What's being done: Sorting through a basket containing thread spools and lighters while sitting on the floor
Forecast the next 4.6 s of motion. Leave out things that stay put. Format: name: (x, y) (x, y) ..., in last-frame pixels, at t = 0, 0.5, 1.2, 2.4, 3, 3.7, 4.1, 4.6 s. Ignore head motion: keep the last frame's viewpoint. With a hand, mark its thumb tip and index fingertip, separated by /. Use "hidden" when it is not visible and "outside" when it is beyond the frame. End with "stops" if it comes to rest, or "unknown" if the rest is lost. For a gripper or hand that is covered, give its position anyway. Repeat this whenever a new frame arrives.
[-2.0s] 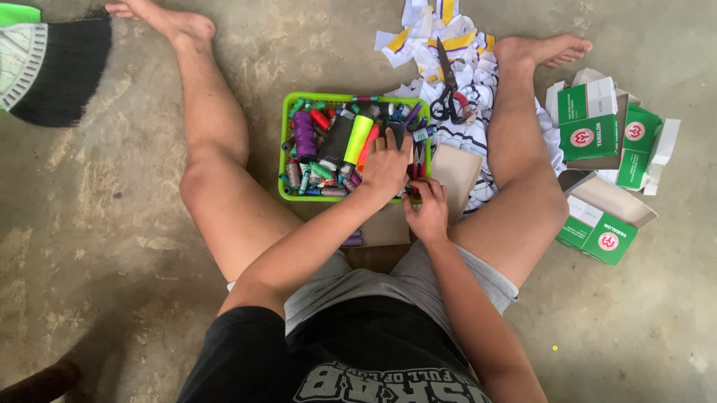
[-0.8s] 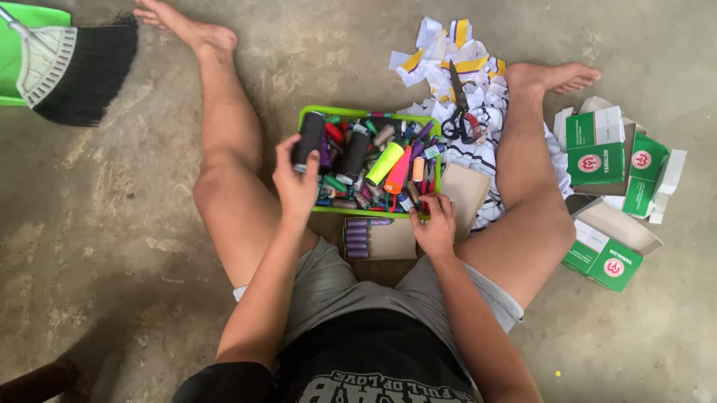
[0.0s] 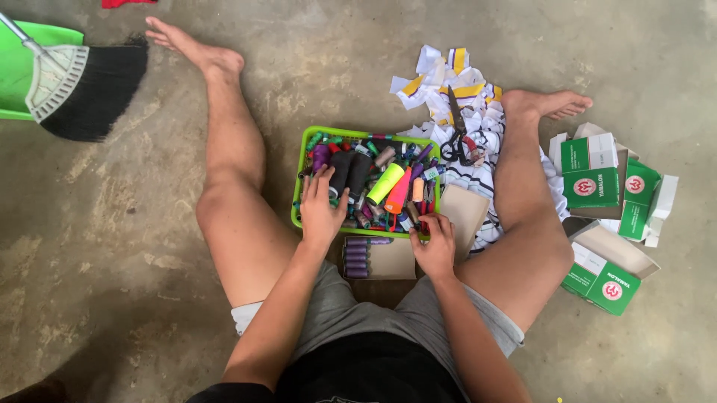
small blue-purple thread spool: hidden hidden hidden hidden hidden (411, 223) (416, 213) (424, 211)
left hand: (345, 187)/(334, 168) (350, 196)/(332, 166) (310, 189)/(318, 174) (292, 185)/(291, 168) (395, 239)/(397, 232) (377, 227)/(390, 220) (371, 226)/(371, 216) (371, 220)/(374, 212)
right hand: (414, 230)/(421, 219) (414, 230)/(421, 220) (326, 207)/(325, 173) (368, 222)/(366, 199) (412, 224)/(416, 204) (406, 224)/(412, 213) (416, 215)/(423, 208) (421, 214)/(429, 207)

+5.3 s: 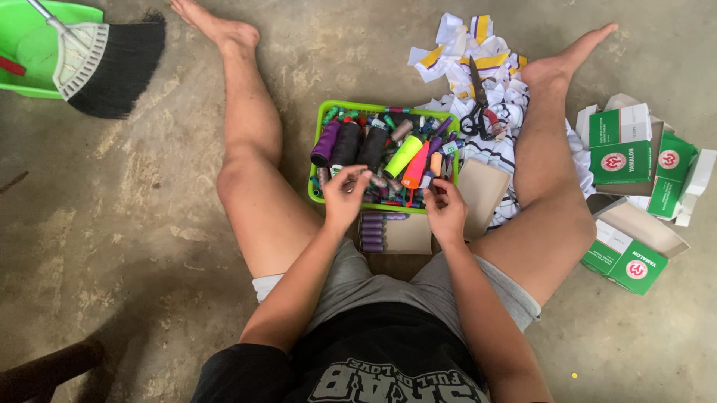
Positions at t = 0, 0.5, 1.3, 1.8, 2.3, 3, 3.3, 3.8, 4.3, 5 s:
small gray-brown thread spool: (378, 180) (393, 188) (397, 193) (396, 194) (395, 193) (396, 192) (414, 181) (388, 189) (397, 195) (392, 199)
left hand: (369, 174)/(367, 166) (381, 184)/(381, 174) (391, 206)/(392, 192) (390, 199)/(393, 196) (387, 203)/(392, 201) (391, 197)/(393, 194) (390, 198)/(392, 193) (387, 192)/(386, 190) (394, 201)/(395, 190) (395, 202)/(401, 189)
right hand: (428, 190)/(436, 182) (396, 203)/(395, 192) (411, 197)/(400, 203) (404, 202)/(398, 205) (408, 198)/(399, 203) (407, 199)/(398, 203) (422, 193)/(414, 191) (395, 205)/(400, 193) (400, 205)/(399, 203) (405, 203)/(403, 193)

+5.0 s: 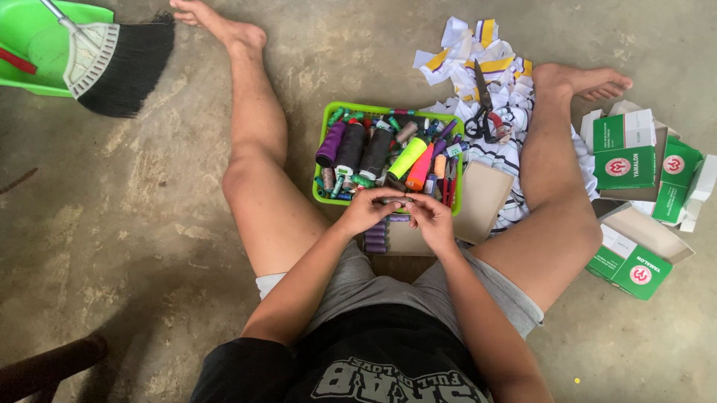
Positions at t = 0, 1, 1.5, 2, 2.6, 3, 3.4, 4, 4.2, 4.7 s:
small gray-brown thread spool: (397, 200) (424, 183) (402, 189) (406, 187) (402, 189) (416, 184) (399, 188) (396, 193) stops
left hand: (400, 203)/(406, 191) (395, 191)/(396, 189) (399, 196)/(394, 174) (398, 201)/(395, 180) (397, 196)/(399, 197) (402, 207)/(404, 207) (400, 196)/(396, 172) (394, 193)/(395, 181) (392, 192)/(396, 180) (393, 199)/(403, 184)
right hand: (410, 205)/(408, 195) (428, 195)/(432, 185) (412, 201)/(414, 193) (419, 198)/(418, 191) (411, 198)/(411, 191) (426, 195)/(430, 187) (412, 200)/(412, 192) (407, 201)/(406, 197) stops

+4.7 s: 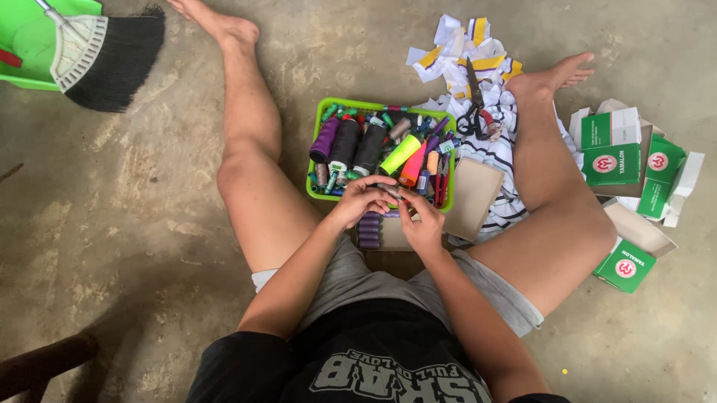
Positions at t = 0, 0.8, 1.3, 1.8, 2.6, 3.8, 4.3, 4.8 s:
left hand: (386, 195)/(395, 180) (390, 198)/(400, 183) (389, 202)/(398, 180) (396, 206)/(402, 180) (391, 197)/(396, 179) (390, 201)/(397, 194) stops
right hand: (402, 200)/(400, 193) (408, 204)/(406, 195) (405, 203)/(402, 195) (406, 201)/(406, 192) (405, 199)/(399, 194) (490, 212)/(445, 188) (582, 62)/(530, 45) (579, 61)/(528, 45)

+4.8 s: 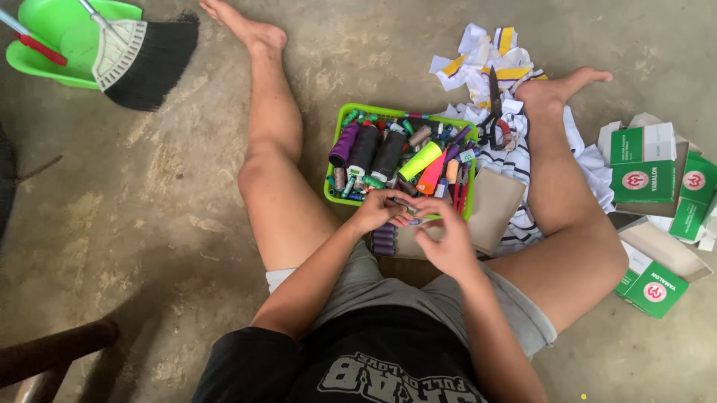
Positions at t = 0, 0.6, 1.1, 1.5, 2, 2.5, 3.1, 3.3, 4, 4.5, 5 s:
small gray-brown thread spool: (403, 204) (405, 204) (405, 204) (410, 204) (407, 199) (417, 194) (405, 194) (406, 194) (405, 199) (421, 191) (407, 197)
left hand: (406, 208)/(415, 199) (407, 207)/(414, 202) (407, 206)/(415, 203) (399, 209)/(407, 195) (407, 203)/(415, 193) (414, 213)/(411, 182) (410, 204)/(411, 182) (410, 205)/(410, 183) (406, 204)/(401, 190) (394, 200)/(393, 178) (405, 205)/(401, 183)
right hand: (610, 67)/(557, 50) (607, 67)/(555, 47) (608, 67)/(547, 51) (543, 84)/(562, 51) (411, 212)/(414, 195) (429, 199)/(427, 188) (419, 207)/(416, 195) (422, 207)/(420, 194) (415, 211)/(419, 197) (429, 204)/(433, 193) (415, 209)/(418, 199)

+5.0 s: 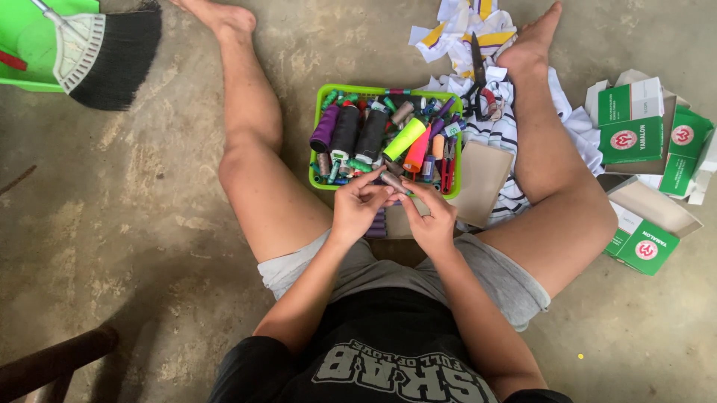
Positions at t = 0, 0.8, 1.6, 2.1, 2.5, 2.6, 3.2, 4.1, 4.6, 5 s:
small gray-brown thread spool: (393, 181) (395, 183) (387, 177) (377, 172) (381, 176) (383, 177) (390, 183) (393, 185) (391, 184) (388, 183)
left hand: (391, 190)/(386, 168) (394, 192)/(391, 168) (381, 188)/(380, 168) (370, 180)/(367, 163) (376, 184)/(373, 167) (378, 185)/(375, 167) (386, 191)/(384, 174) (388, 194)/(386, 176) (387, 193)/(385, 175) (383, 192)/(380, 173)
right hand: (402, 193)/(404, 183) (411, 191)/(409, 181) (436, 175)/(422, 177) (445, 174)/(454, 167) (443, 175)/(454, 173) (443, 174)/(454, 173) (443, 172)/(453, 161) (443, 174)/(452, 163) (448, 171)/(455, 163) (448, 181)/(441, 188)

